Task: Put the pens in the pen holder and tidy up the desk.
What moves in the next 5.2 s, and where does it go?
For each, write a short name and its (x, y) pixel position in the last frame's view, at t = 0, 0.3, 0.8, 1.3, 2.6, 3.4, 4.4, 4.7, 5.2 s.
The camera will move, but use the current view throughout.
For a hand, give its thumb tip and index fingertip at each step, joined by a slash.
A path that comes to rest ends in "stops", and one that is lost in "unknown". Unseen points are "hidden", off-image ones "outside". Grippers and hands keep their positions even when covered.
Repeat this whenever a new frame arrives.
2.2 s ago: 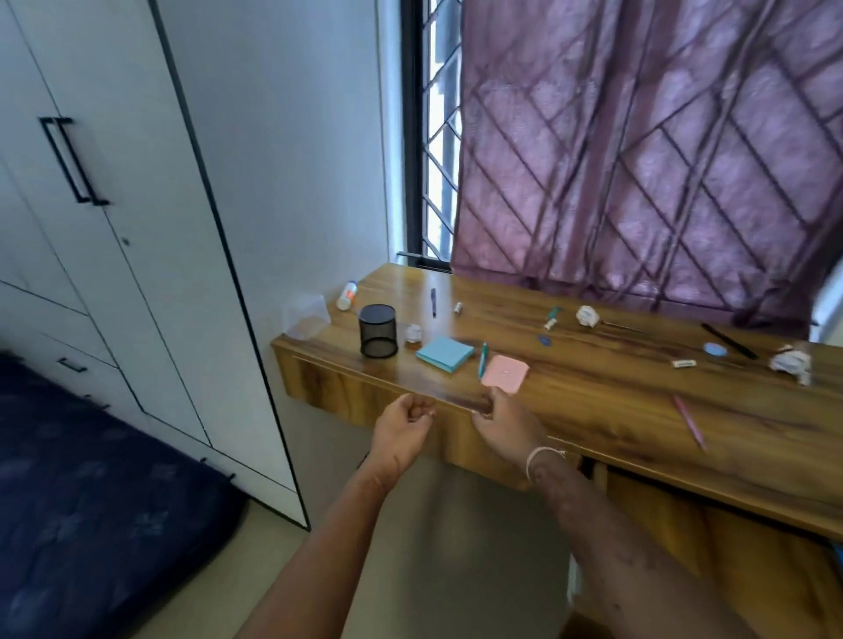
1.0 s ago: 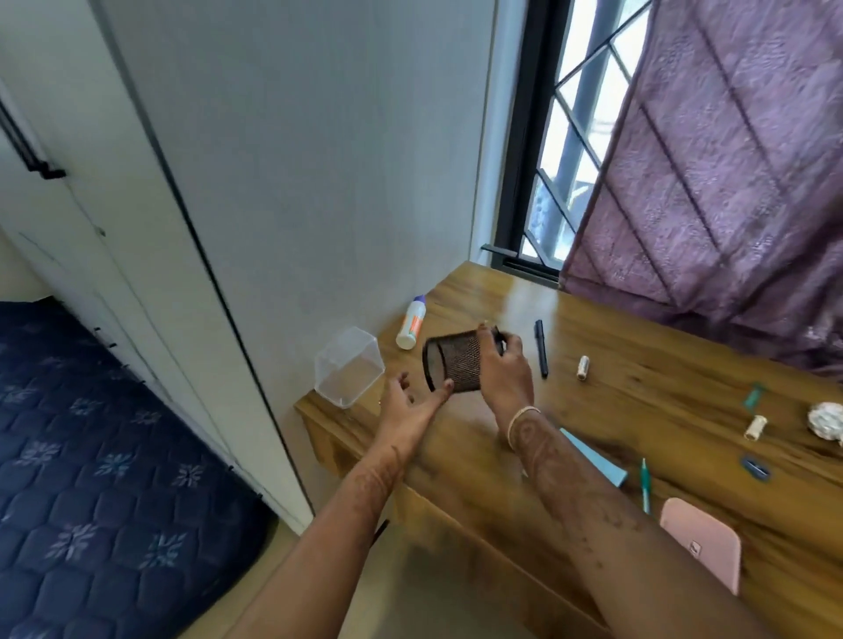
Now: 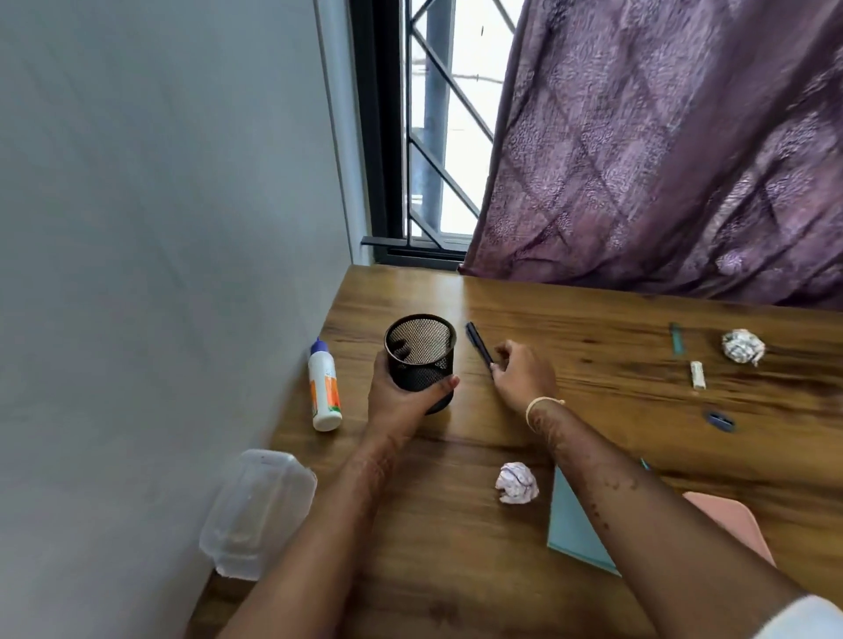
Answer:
black mesh pen holder: (421, 360) (431, 365) (472, 352) (531, 349) (681, 506) (736, 417) (656, 329) (658, 329) (701, 347)
dark blue capped pen: (481, 347) (483, 324) (525, 273) (555, 340) (639, 430) (707, 361) (637, 313) (639, 312) (675, 318)
teal pen: (644, 464) (644, 464) (644, 464) (644, 464) (798, 414) (725, 369) (645, 320) (647, 318) (684, 324)
teal pen cap: (677, 340) (677, 340) (677, 340) (677, 340) hidden hidden hidden (680, 315) (705, 331)
left hand: (456, 384)/(410, 346) (460, 388)/(416, 349) (498, 378)/(453, 340) (552, 378)/(508, 331) (688, 509)/(610, 429) (736, 438)/(674, 379) (670, 373)/(621, 333) (668, 372)/(624, 331) (704, 382)/(653, 338)
right hand: (492, 364)/(496, 351) (487, 338)/(494, 319) (514, 286)/(563, 216) (564, 303)/(571, 297) (837, 399)/outside (768, 362)/(759, 345) (681, 335)/(670, 330) (681, 318)/(697, 297) (715, 321)/(711, 311)

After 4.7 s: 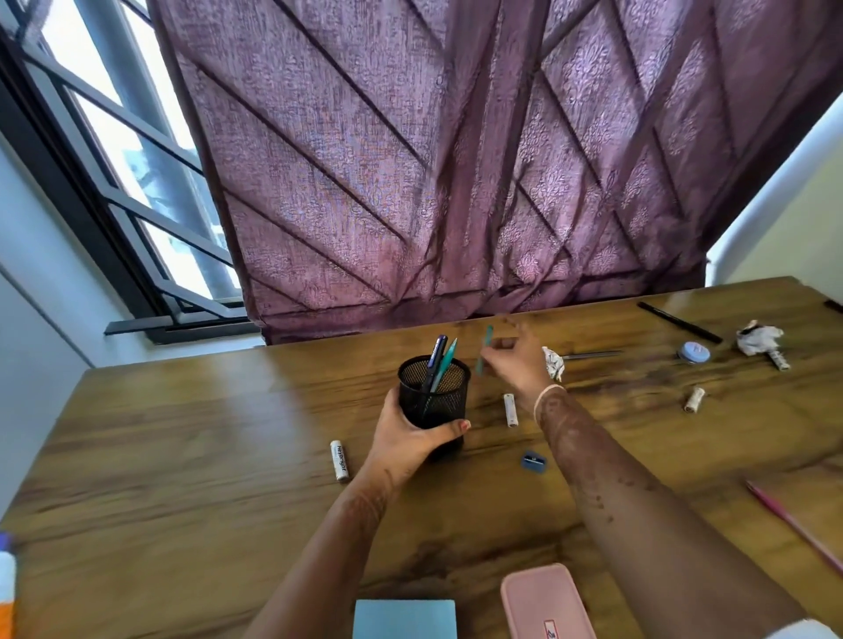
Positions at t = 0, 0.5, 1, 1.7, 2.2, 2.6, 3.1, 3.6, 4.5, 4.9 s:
black mesh pen holder: (433, 402) (463, 411) (461, 447) (522, 452) (552, 408) (555, 392) (577, 400) (626, 437) (735, 520) (786, 539)
dark blue capped pen: (435, 362) (466, 368) (467, 400) (534, 402) (567, 364) (559, 352) (583, 361) (640, 393) (753, 467) (804, 480)
teal pen: (444, 368) (479, 378) (483, 415) (556, 419) (587, 372) (583, 356) (607, 366) (667, 405) (806, 498) outside
teal pen cap: (485, 347) (497, 379) hidden hidden hidden hidden hidden hidden hidden hidden
slim clear pen with white end: (593, 353) (593, 353) (593, 353) (593, 353) (593, 353) (616, 349) (648, 342) (735, 392) (783, 440) (815, 449)
pink pen: (794, 524) (794, 524) (794, 524) (794, 524) (794, 524) (794, 524) (794, 524) (794, 524) (804, 505) outside
left hand: (468, 433)/(427, 385) (501, 439)/(450, 393) (500, 480)/(446, 421) (559, 487)/(507, 430) (593, 446)/(542, 389) (594, 423)/(547, 375) (619, 433)/(567, 384) (677, 480)/(608, 415) (804, 577)/(707, 491) outside/(746, 505)
right hand: (483, 353)/(496, 324) (496, 368)/(493, 355) (523, 465)/(514, 441) (561, 417)/(573, 423) (613, 365)/(612, 371) (596, 369)/(580, 343) (658, 338)/(683, 314) (748, 381)/(801, 345) (833, 546)/(818, 514) outside

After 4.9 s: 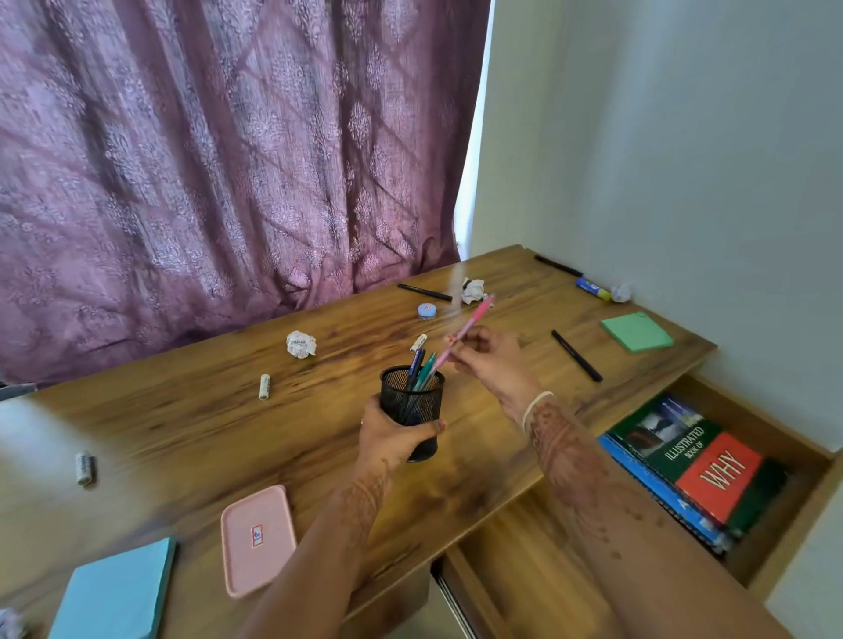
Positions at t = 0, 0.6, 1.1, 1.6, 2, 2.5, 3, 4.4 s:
black mesh pen holder: (412, 408) (397, 378) (368, 326) (372, 316) (374, 318) (437, 326) (463, 353) (423, 392)
dark blue capped pen: (416, 366) (398, 342) (367, 296) (371, 291) (374, 291) (437, 292) (465, 317) (422, 352)
teal pen: (425, 372) (407, 346) (375, 298) (379, 291) (382, 292) (447, 296) (475, 321) (432, 356)
pink pen: (461, 335) (416, 344) (380, 293) (381, 285) (386, 286) (454, 294) (480, 322) (442, 360)
black marker pen: (425, 292) (425, 292) (425, 292) (426, 291) (432, 259) (465, 276) (492, 317) (448, 348)
black marker pen: (577, 356) (577, 356) (577, 356) (577, 356) (577, 356) (577, 356) (577, 356) (504, 293)
left hand: (450, 425)/(401, 397) (430, 392)/(390, 368) (394, 337)/(373, 317) (395, 321)/(370, 310) (399, 326)/(372, 311) (463, 338)/(431, 315) (495, 366)/(457, 340) (463, 407)/(411, 381)
right hand: (445, 343)/(447, 343) (454, 325)/(444, 333) (444, 298)/(442, 291) (440, 294)/(436, 292) (437, 258)/(438, 259) (468, 250)/(469, 257) (598, 315)/(586, 322) (524, 306)/(517, 291)

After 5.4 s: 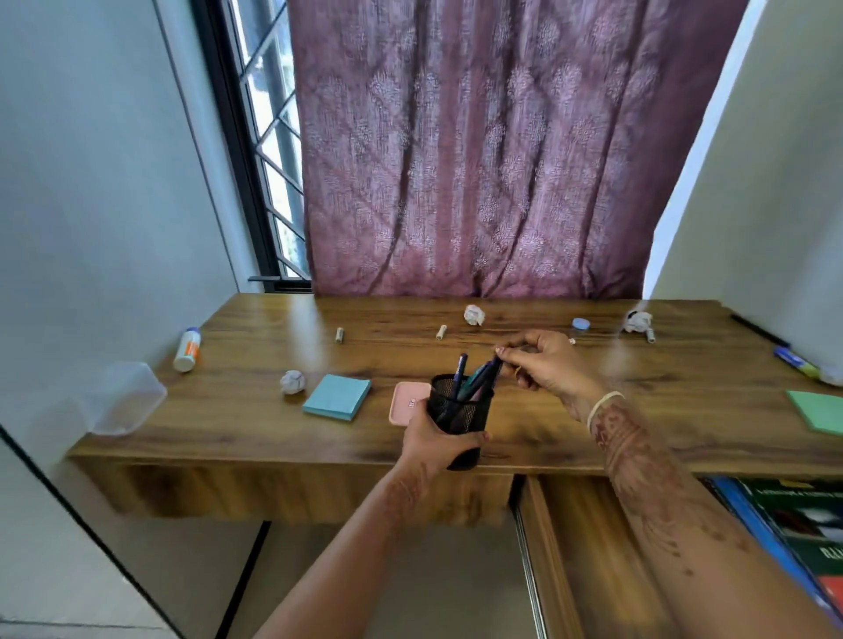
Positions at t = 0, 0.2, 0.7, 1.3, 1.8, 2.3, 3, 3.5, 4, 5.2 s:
black mesh pen holder: (460, 416) (478, 442) (684, 450) outside outside outside outside outside (801, 333) (825, 351)
dark blue capped pen: (460, 374) (475, 390) hidden hidden hidden hidden hidden hidden hidden hidden
teal pen: (472, 382) (489, 404) (699, 410) outside outside outside outside outside (800, 306) (829, 323)
pink pen: hidden hidden (720, 416) outside outside outside outside outside (815, 307) outside
black marker pen: (485, 377) (506, 392) (699, 398) outside outside outside outside outside hidden hidden
black marker pen: (760, 331) (760, 331) (760, 331) (760, 331) (760, 331) (760, 331) (760, 331) (760, 331) (752, 323) (833, 301)
left hand: (490, 438)/(448, 404) (515, 464)/(463, 423) (732, 482)/(647, 432) outside outside outside outside outside/(827, 361) (820, 366)/(773, 334) outside/(779, 350)
right hand: (497, 351)/(497, 352) (535, 382)/(532, 381) (732, 427)/(713, 429) outside outside outside outside outside (787, 337)/(771, 335) outside

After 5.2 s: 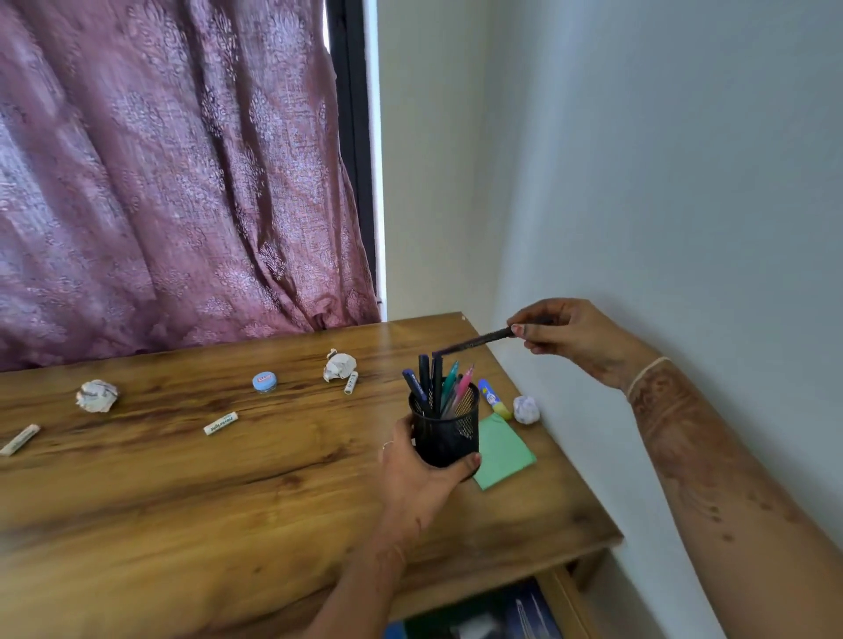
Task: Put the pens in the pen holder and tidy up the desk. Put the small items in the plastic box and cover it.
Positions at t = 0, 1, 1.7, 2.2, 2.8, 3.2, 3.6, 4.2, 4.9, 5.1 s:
black mesh pen holder: (445, 427) (547, 501) (584, 491) (590, 509) hidden hidden hidden hidden hidden hidden
teal pen: (449, 385) (556, 452) (604, 449) (608, 467) hidden hidden hidden hidden hidden hidden
pink pen: (461, 387) (575, 459) (620, 467) (626, 480) hidden hidden hidden hidden hidden hidden
left hand: (483, 459)/(427, 415) (591, 547)/(520, 477) (580, 524)/(540, 480) (536, 568)/(509, 513) outside outside outside outside outside outside
right hand: (516, 334)/(509, 325) (592, 505)/(581, 501) (604, 553)/(604, 508) (577, 599)/(570, 548) outside outside outside outside outside outside

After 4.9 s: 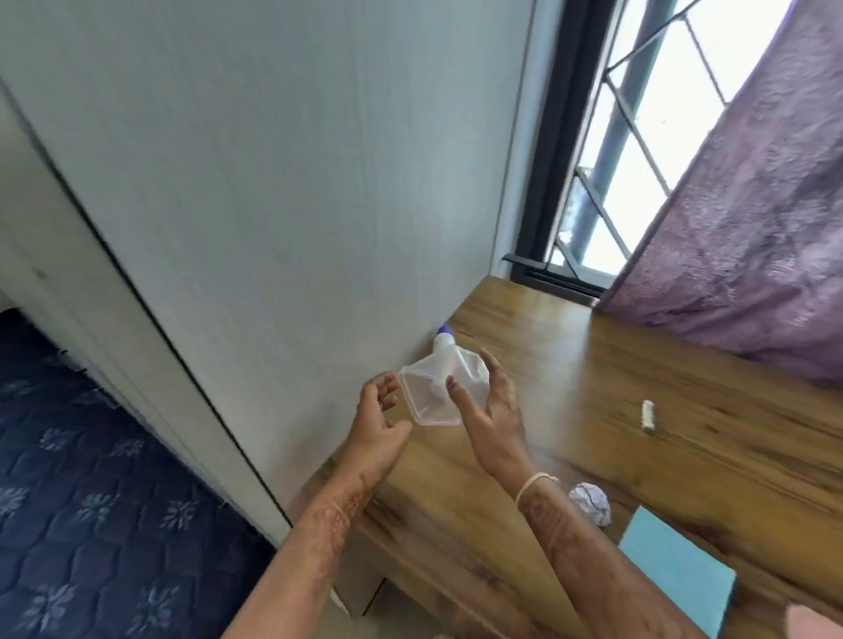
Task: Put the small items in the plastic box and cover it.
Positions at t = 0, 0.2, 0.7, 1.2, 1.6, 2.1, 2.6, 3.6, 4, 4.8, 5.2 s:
clear plastic box: (444, 386) (479, 385) (555, 422) (570, 410) (577, 411) (609, 425) (720, 477) (800, 481) outside outside outside
small white eraser: (648, 415) (648, 415) (648, 415) (648, 415) (653, 412) (661, 407) (718, 490) (831, 512) outside outside outside
left hand: (405, 425)/(395, 374) (471, 440)/(437, 360) (551, 478)/(538, 409) (570, 454)/(555, 390) (582, 452)/(563, 390) (607, 467)/(592, 402) (730, 531)/(708, 443) (842, 541)/(786, 451) outside outside outside
right hand: (449, 379)/(480, 347) (519, 375)/(490, 376) (590, 455)/(539, 450) (656, 425)/(654, 412) (645, 419)/(640, 412) (653, 407)/(664, 399) (799, 483)/(809, 481) outside outside outside outside

